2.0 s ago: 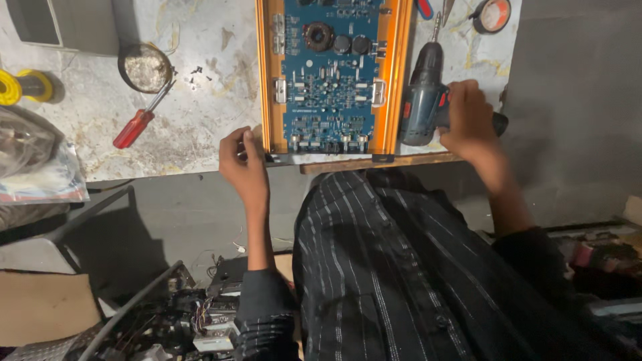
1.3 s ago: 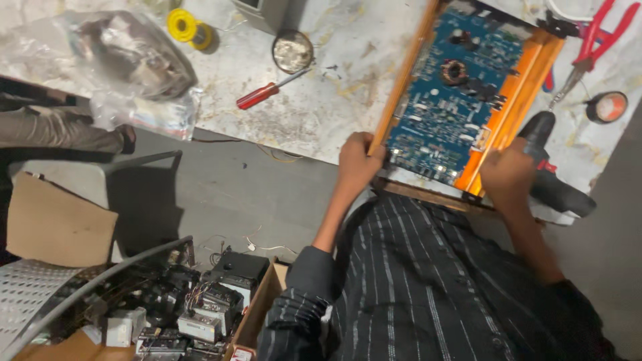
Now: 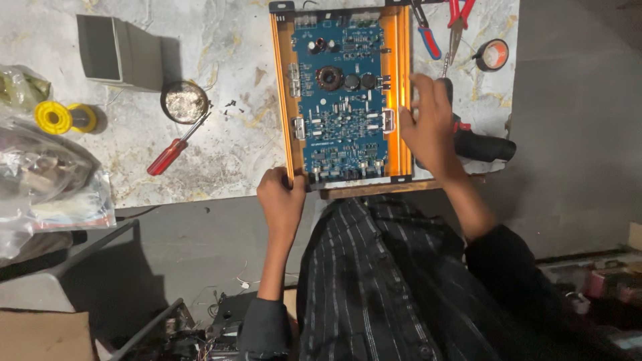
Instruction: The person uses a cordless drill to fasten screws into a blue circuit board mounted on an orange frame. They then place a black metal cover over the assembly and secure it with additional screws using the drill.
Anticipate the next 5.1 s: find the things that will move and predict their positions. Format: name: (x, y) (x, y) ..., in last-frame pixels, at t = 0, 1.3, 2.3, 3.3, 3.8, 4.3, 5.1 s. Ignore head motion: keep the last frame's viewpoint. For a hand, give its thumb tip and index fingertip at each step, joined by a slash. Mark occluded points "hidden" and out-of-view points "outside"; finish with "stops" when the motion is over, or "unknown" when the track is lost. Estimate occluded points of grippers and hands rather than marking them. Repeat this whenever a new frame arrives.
orange frame with blue circuit board: (342, 96) (345, 96) (344, 95) (340, 96) (348, 89) (351, 86) (373, 73)
left hand: (297, 176)/(289, 177) (297, 181)/(288, 179) (295, 177)/(286, 176) (292, 168)/(288, 169) (299, 160)/(293, 164) (303, 155)/(295, 161) (327, 119)/(315, 107)
right hand: (400, 112)/(408, 84) (389, 92)/(393, 81) (394, 105)/(392, 82) (390, 119)/(385, 82) (393, 100)/(388, 71) (392, 94)/(386, 66) (418, 95)/(429, 57)

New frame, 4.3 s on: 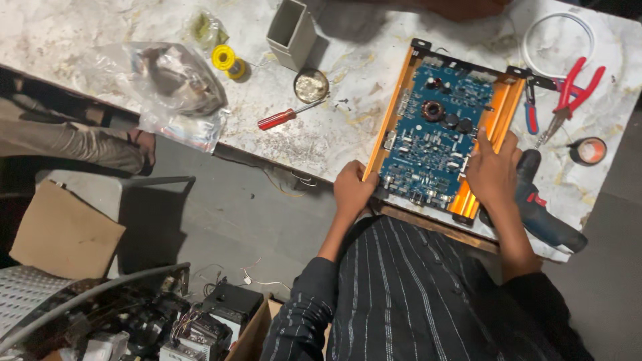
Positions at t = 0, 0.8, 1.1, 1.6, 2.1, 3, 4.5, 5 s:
orange frame with blue circuit board: (442, 133) (468, 127) (484, 115) (450, 130) stops
gray rectangular open box: (292, 34) (292, 34) (292, 34) (292, 34) (292, 34) outside (279, 37) (279, 37)
left hand: (374, 173)/(364, 176) (413, 147)/(407, 134) (443, 158)/(436, 136) (391, 152)/(389, 147) (381, 145)/(375, 141) (239, 27)/(205, 12) (365, 84)/(361, 83) (358, 87)/(354, 81)
right hand: (475, 154)/(480, 130) (500, 166)/(524, 136) (508, 170)/(530, 145) (493, 166)/(505, 137) (478, 163)/(484, 141) (471, 160)/(491, 138) (509, 231)/(540, 194) (515, 230)/(543, 191)

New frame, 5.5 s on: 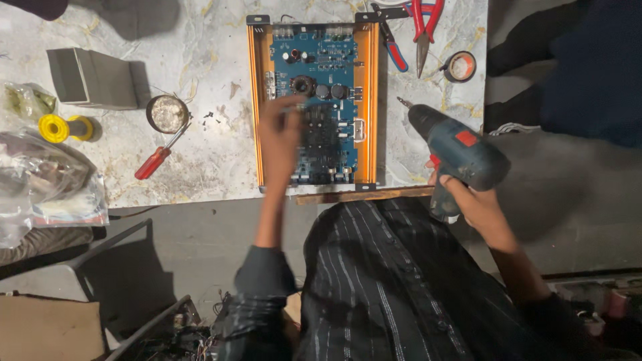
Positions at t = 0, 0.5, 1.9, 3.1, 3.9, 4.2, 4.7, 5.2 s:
blue and black cordless drill: (461, 150) (472, 147) (422, 100) (417, 97) (410, 97) (409, 85) (396, 65) (401, 62)
left hand: (294, 111)/(299, 98) (356, 92)/(361, 86) (369, 99)/(363, 84) stops
right hand: (443, 179)/(440, 165) (450, 179)/(446, 159) (431, 126)/(431, 116) (426, 120)/(428, 110) (418, 121)/(424, 104) (415, 124)/(423, 100) (419, 106)/(412, 79) (423, 104)/(425, 85)

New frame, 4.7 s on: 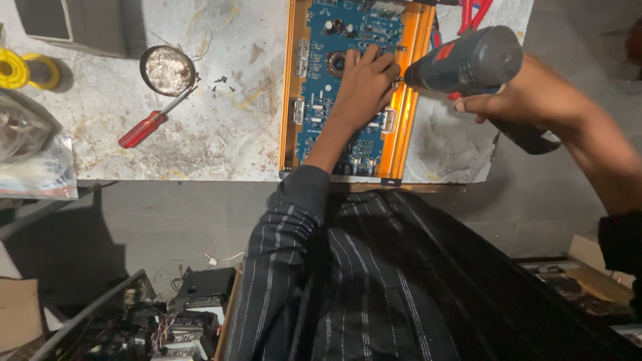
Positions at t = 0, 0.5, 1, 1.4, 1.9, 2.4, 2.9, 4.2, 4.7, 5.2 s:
blue and black cordless drill: (471, 65) (470, 61) (468, 62) (468, 66) (468, 62) (466, 68) (464, 67) (458, 66) (455, 69) (453, 56)
right hand: (461, 107)/(457, 78) (461, 105)/(464, 85) (464, 104)/(464, 79) (467, 105)/(465, 77) (474, 100)/(474, 78) (479, 99)/(482, 72) (495, 91)/(500, 73) (492, 80)/(483, 56) (486, 81)/(475, 58) (478, 82)/(473, 67)

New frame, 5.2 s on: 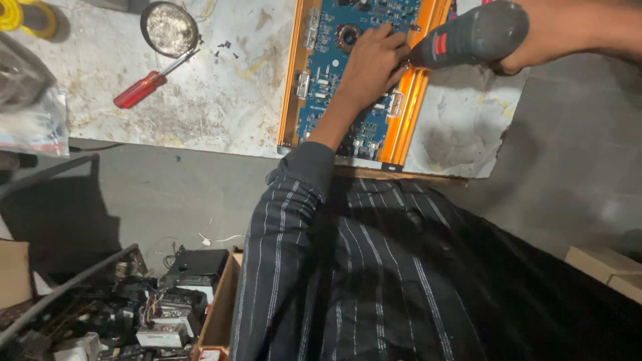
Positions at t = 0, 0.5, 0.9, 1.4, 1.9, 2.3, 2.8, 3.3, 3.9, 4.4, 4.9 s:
blue and black cordless drill: (473, 38) (570, 116) (477, 143) (452, 122) (443, 114) stops
left hand: (405, 69)/(404, 55) (397, 73)/(400, 59) (393, 64)/(396, 32) (382, 61)/(381, 67) (375, 51)/(375, 54) (380, 51)/(380, 53) (275, 119)/(273, 120) (223, 139)/(222, 135) (167, 154)/(166, 152) (87, 206)/(90, 201) outside
right hand: (495, 70)/(491, 53) (521, 151)/(525, 124) (473, 159)/(487, 140) (452, 143)/(461, 118) (439, 148)/(457, 116) (440, 148)/(457, 115) (430, 136)/(442, 119) (313, 101)/(313, 81) (301, 121)/(299, 103) (243, 91)/(227, 72) outside

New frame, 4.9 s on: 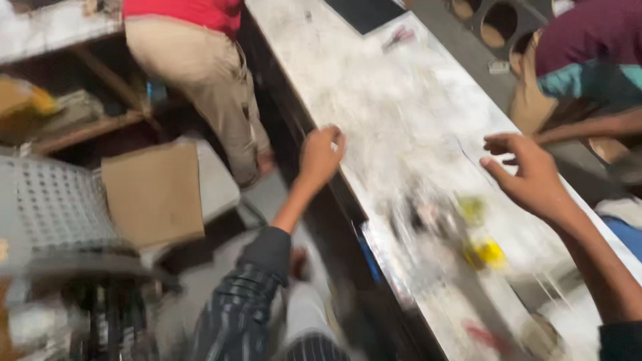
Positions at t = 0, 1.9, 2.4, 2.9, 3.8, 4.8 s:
black metal cover with label: (363, 12) hidden outside outside outside outside
left hand: (345, 145)/(340, 142) (375, 86)/(368, 64) (454, 45)/(452, 83) outside outside outside

